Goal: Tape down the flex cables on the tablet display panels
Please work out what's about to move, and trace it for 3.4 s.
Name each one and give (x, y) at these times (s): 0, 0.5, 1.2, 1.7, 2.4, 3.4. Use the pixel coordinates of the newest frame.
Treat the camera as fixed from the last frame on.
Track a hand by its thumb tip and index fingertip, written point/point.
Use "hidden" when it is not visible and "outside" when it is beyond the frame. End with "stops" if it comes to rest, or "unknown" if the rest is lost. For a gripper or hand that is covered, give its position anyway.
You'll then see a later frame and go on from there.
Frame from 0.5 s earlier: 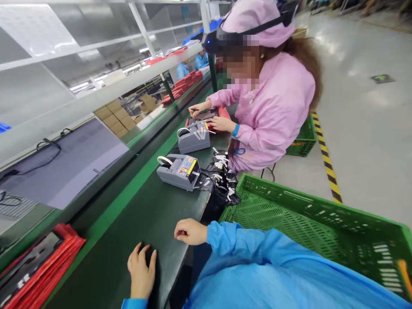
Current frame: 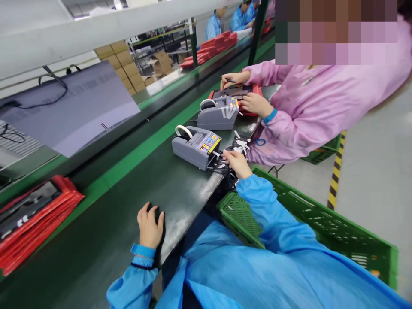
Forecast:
white tape strip: (218, 154) (218, 152) (228, 128) (226, 95) (207, 85) (205, 109)
left hand: (161, 212)/(158, 207) (162, 213)/(158, 208) (161, 217)/(159, 214) (161, 197)/(162, 194) (136, 180)/(137, 178) (139, 154)/(140, 154)
right hand: (222, 148)/(224, 156) (216, 151)/(220, 156) (228, 128)/(230, 134) (220, 104)/(230, 101) (198, 103)/(210, 92) (200, 120)/(207, 115)

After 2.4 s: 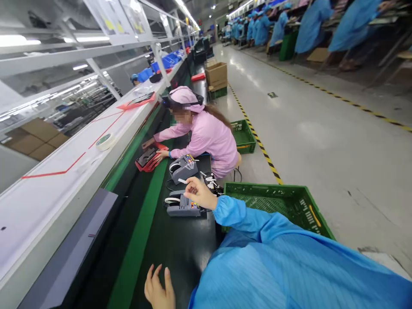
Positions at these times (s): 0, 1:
white tape strip: (182, 181) (185, 189)
left hand: (164, 270)/(160, 266) (154, 244)/(151, 242)

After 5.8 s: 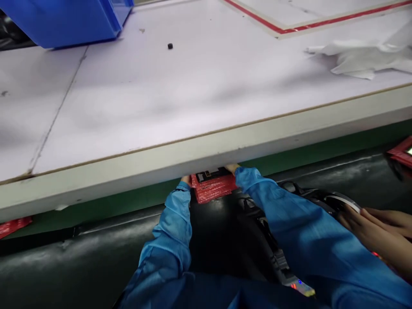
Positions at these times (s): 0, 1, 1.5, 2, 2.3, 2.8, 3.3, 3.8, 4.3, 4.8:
stack of display panels in red bubble wrap: (212, 182) (194, 253) (192, 251) (187, 290) stops
white tape strip: hidden (221, 249) (220, 259) (190, 308) outside outside outside (196, 302) (184, 262) (185, 251)
left hand: (196, 163)/(200, 167) (177, 273)/(179, 269) outside outside outside outside outside (180, 280)/(186, 266) (175, 289)/(187, 260) (175, 289)/(189, 260)
right hand: (218, 156)/(219, 153) (208, 265)/(220, 246) (206, 273)/(220, 253) outside outside outside outside outside/(202, 291) (182, 263)/(190, 265) (191, 246)/(191, 248)

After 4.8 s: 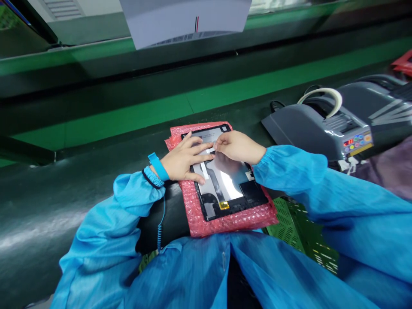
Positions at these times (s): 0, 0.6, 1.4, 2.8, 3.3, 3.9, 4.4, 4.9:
white tape strip: hidden hidden (336, 175) (331, 163) (251, 160) (246, 161) (240, 162) (241, 161)
white tape strip: hidden hidden hidden hidden (271, 135) (257, 137) (248, 140) (247, 145)
left hand: (204, 186)/(216, 159) (204, 185)/(215, 158) (205, 146)/(207, 142) (252, 159)/(241, 153) (242, 157)/(234, 163) (237, 158)/(230, 164) (232, 159)/(226, 164) (230, 161)/(222, 159)
right hand: (215, 147)/(215, 152) (206, 151)/(222, 155) (342, 166)/(331, 178) (345, 165)/(366, 155) (265, 159)/(270, 142) (248, 159)/(259, 142) (241, 161)/(252, 144) (245, 164)/(248, 148)

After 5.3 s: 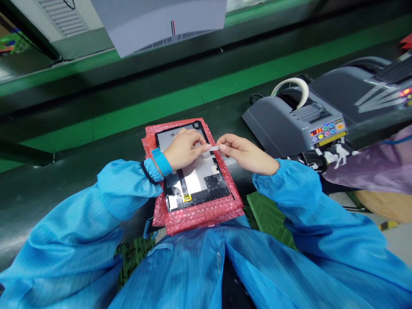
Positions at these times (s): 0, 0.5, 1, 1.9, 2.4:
white tape strip: (214, 149) (210, 149) (208, 151) stops
left hand: (209, 145)/(203, 149) (205, 148)/(200, 153) (203, 150)/(198, 156) (167, 147)/(163, 146) (159, 181)/(156, 194)
right hand: (215, 147)/(217, 150) (210, 148)/(216, 150) (211, 148)/(215, 152) (217, 146)/(220, 153) (205, 155)/(211, 155)

